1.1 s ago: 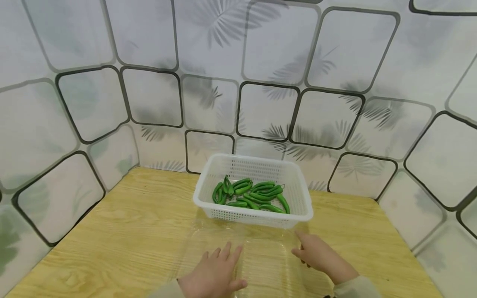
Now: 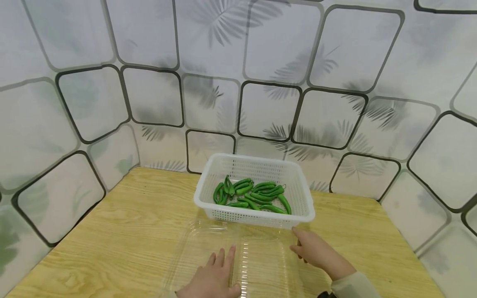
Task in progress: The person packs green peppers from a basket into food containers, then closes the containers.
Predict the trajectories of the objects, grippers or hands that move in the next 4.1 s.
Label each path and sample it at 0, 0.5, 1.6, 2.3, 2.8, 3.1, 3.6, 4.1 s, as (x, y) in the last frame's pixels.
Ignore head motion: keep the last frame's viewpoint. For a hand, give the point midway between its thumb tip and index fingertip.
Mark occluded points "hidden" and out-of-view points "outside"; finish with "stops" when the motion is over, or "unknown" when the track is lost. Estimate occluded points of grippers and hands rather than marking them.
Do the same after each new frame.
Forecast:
right hand: (290, 238) (290, 239) (291, 240) (290, 233) (287, 207) (282, 204) (277, 207) (274, 209)

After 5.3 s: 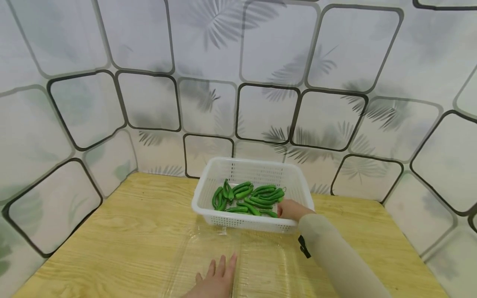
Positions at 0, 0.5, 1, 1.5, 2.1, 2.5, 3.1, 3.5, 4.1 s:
slender green pepper: (271, 214) (272, 210) (273, 207) (275, 207) (278, 206) stops
right hand: (279, 218) (278, 214) (278, 211) (280, 209) (286, 212) stops

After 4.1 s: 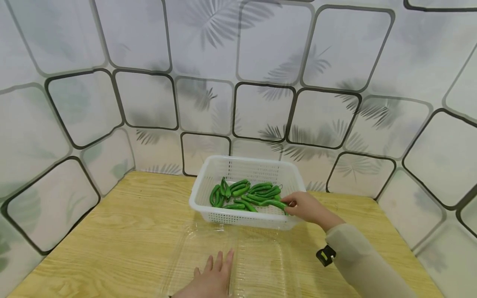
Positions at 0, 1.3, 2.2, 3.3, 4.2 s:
slender green pepper: (276, 203) (273, 209) (271, 216) (268, 226) (263, 239)
right hand: (281, 206) (279, 211) (278, 219) (275, 228) (269, 241)

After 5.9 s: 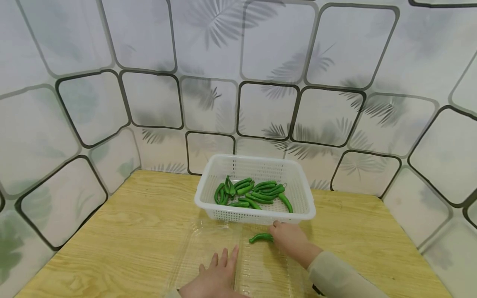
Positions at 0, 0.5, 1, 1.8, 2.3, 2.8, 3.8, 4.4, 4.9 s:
thick curved green pepper: (287, 202) (287, 202) (287, 202) (287, 202) (287, 202) (279, 195) stops
right hand: (273, 236) (270, 223) (280, 199) (285, 199) (282, 206) (283, 210) (277, 199) stops

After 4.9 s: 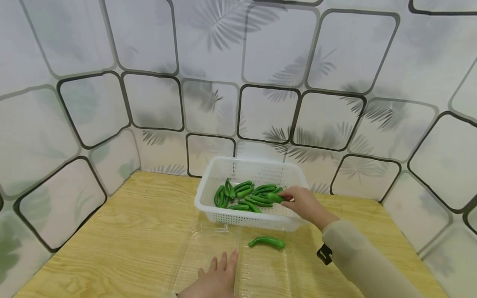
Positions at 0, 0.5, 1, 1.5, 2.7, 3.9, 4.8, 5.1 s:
thick curved green pepper: (277, 198) (276, 202) (277, 206) (273, 216) (268, 226) (264, 240) stops
right hand: (279, 200) (280, 204) (280, 208) (275, 217) (268, 227) (265, 240) (264, 243) (265, 245)

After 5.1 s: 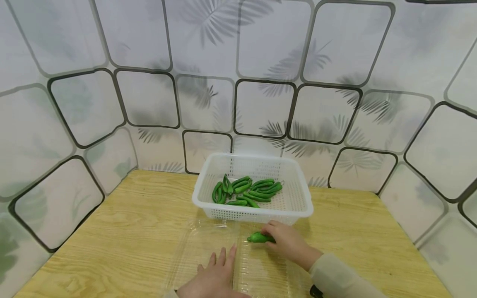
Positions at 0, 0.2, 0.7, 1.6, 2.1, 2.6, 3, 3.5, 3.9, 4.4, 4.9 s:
right hand: (263, 240) (262, 241) (262, 243) (261, 242) (260, 242) (258, 233) (259, 220) (260, 201) (260, 194) (261, 172) (260, 169)

